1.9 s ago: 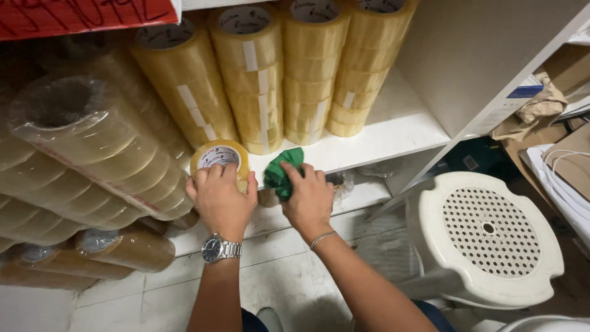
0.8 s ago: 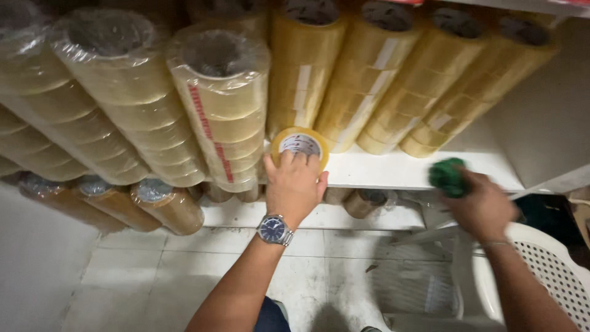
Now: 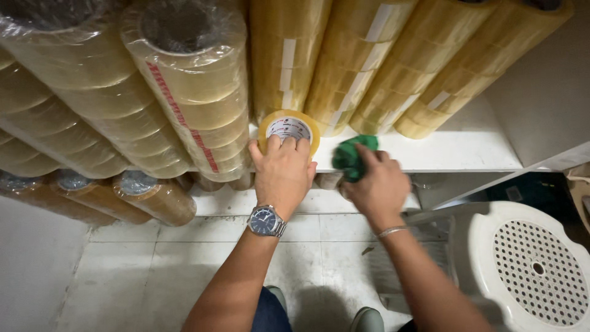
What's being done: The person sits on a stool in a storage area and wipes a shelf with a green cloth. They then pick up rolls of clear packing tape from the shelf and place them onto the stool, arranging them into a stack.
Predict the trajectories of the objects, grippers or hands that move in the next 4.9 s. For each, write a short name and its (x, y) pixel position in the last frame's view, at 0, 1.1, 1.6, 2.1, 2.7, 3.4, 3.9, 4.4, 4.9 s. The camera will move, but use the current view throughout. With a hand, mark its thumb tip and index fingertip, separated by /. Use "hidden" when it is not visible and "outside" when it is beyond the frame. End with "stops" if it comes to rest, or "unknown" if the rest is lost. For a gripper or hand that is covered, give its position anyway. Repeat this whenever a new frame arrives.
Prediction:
green cloth: (353, 156) (459, 156) (351, 157) (374, 160) (470, 154) (345, 156) (365, 160) (419, 160) (330, 153)
right hand: (344, 180)/(357, 147) (445, 168)/(469, 145) (345, 178)/(356, 150) (372, 183)/(377, 151) (456, 160)/(479, 147) (339, 178)/(349, 148) (365, 184)/(368, 153) (412, 179)/(424, 152) (320, 176)/(330, 147)

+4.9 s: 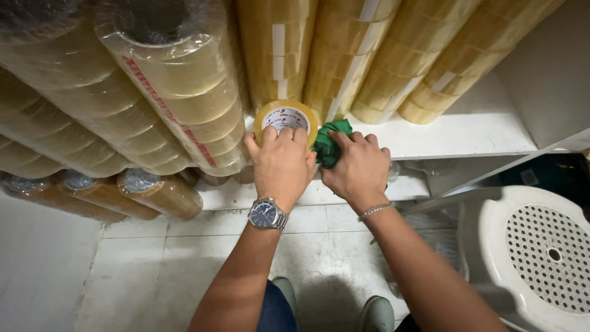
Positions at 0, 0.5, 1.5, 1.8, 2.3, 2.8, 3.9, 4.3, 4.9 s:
green cloth: (331, 142) (363, 147) (400, 143) (351, 143) (331, 140) (403, 152) (392, 143) (373, 140) (497, 118)
left hand: (309, 156)/(300, 145) (310, 155)/(301, 143) (310, 157)/(299, 145) (310, 157)/(300, 145) (310, 156)/(301, 145) (311, 157)/(301, 144) (317, 162)/(305, 138) (323, 161)/(303, 128) (321, 159)/(285, 123)
right hand: (322, 166)/(331, 136) (364, 171)/(368, 139) (392, 164)/(407, 136) (344, 166)/(356, 135) (328, 165)/(332, 134) (405, 176)/(410, 145) (405, 165)/(387, 140) (387, 159)/(367, 136) (490, 143)/(495, 101)

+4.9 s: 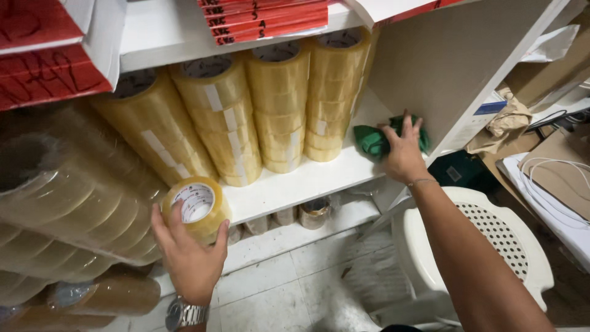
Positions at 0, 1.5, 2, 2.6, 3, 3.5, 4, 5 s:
roll of clear packing tape: (195, 207) (194, 204) (196, 204) (198, 204) (241, 205) (362, 212) (449, 215) (489, 204)
left hand: (226, 222)/(181, 201) (209, 232)/(154, 213) (208, 234)/(156, 212) (212, 235)/(158, 208) (269, 235)/(203, 198) (381, 254)/(332, 191) (448, 249)/(417, 195) (467, 223)/(461, 185)
right hand: (387, 161)/(378, 127) (219, 223)/(219, 174) (213, 228)/(217, 176) (214, 232)/(221, 183) (275, 209)/(271, 194) (390, 223)/(384, 195) (473, 235)/(473, 212) (503, 226)/(516, 210)

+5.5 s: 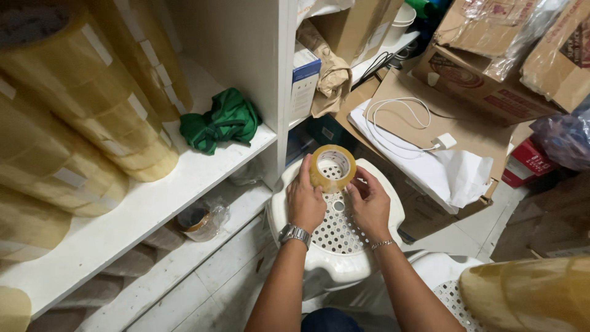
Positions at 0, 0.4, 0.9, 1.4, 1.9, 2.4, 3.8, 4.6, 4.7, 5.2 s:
roll of clear packing tape: (9, 311) (9, 311) (9, 311) (9, 311) (9, 311) (3, 304) (78, 265) (111, 263) (121, 262) (221, 218)
left hand: (319, 190)/(308, 155) (319, 187)/(308, 159) (321, 186)/(308, 156) (239, 271)/(221, 230) outside outside (33, 328)/(32, 313) (64, 312)/(57, 306) (76, 313)/(56, 294) (205, 263)/(181, 237)
right hand: (348, 186)/(357, 165) (344, 186)/(360, 162) (342, 184)/(357, 163) (344, 187)/(362, 160) (206, 240)/(209, 206) outside outside/(62, 242) (85, 329)/(107, 243) (103, 323)/(120, 241) (222, 281)/(235, 202)

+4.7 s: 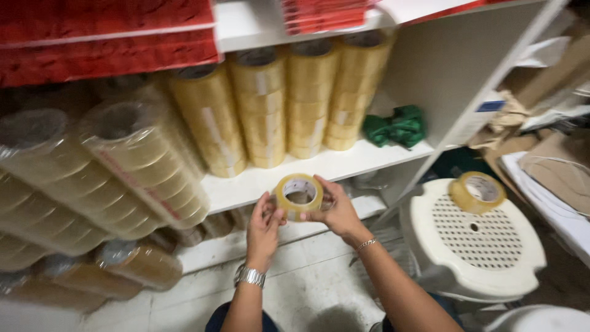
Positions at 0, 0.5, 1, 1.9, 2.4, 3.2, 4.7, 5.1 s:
roll of clear packing tape: (299, 196) (386, 195) (487, 191) (499, 181) (498, 180) (495, 181) (508, 180) (508, 180)
left hand: (280, 210)/(269, 195) (368, 215)/(353, 192) (458, 203)/(449, 178) (477, 189)/(471, 169) (470, 195)/(467, 171) (468, 198)/(461, 176) (340, 160)/(332, 144) (321, 160)/(316, 146)
right hand: (300, 221)/(317, 178) (387, 228)/(410, 180) (480, 217)/(518, 185) (502, 202)/(523, 189) (494, 203)/(526, 186) (481, 205)/(518, 188) (395, 109)/(414, 86) (358, 77)/(373, 41)

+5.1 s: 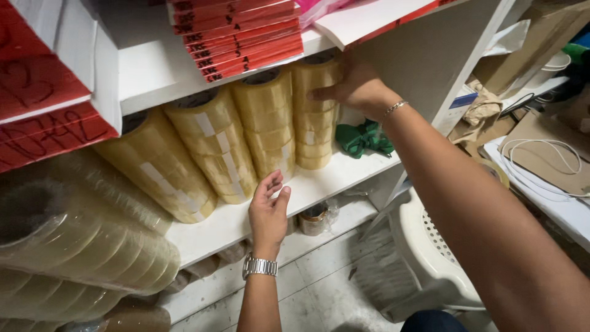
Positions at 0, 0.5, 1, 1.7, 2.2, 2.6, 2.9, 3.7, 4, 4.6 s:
roll of clear packing tape: (316, 72) (316, 68) (378, 91) (450, 175) (508, 210) (510, 221) (515, 221) (513, 214) stops
left hand: (286, 188)/(280, 173) (289, 188)/(282, 173) (319, 195)/(314, 175) (447, 196)/(428, 180) (496, 220)/(482, 198) (496, 235)/(476, 216) (506, 244)/(484, 209) (506, 249)/(484, 210) (505, 248)/(483, 209) (498, 251)/(484, 212)
right hand: (307, 96)/(318, 53) (305, 88)/(327, 56) (369, 122)/(395, 77) (437, 205)/(468, 175) (541, 236)/(563, 209) (533, 239)/(546, 222) (526, 239)/(542, 223) (512, 235)/(545, 217) (512, 235)/(543, 218) (506, 240)/(562, 224)

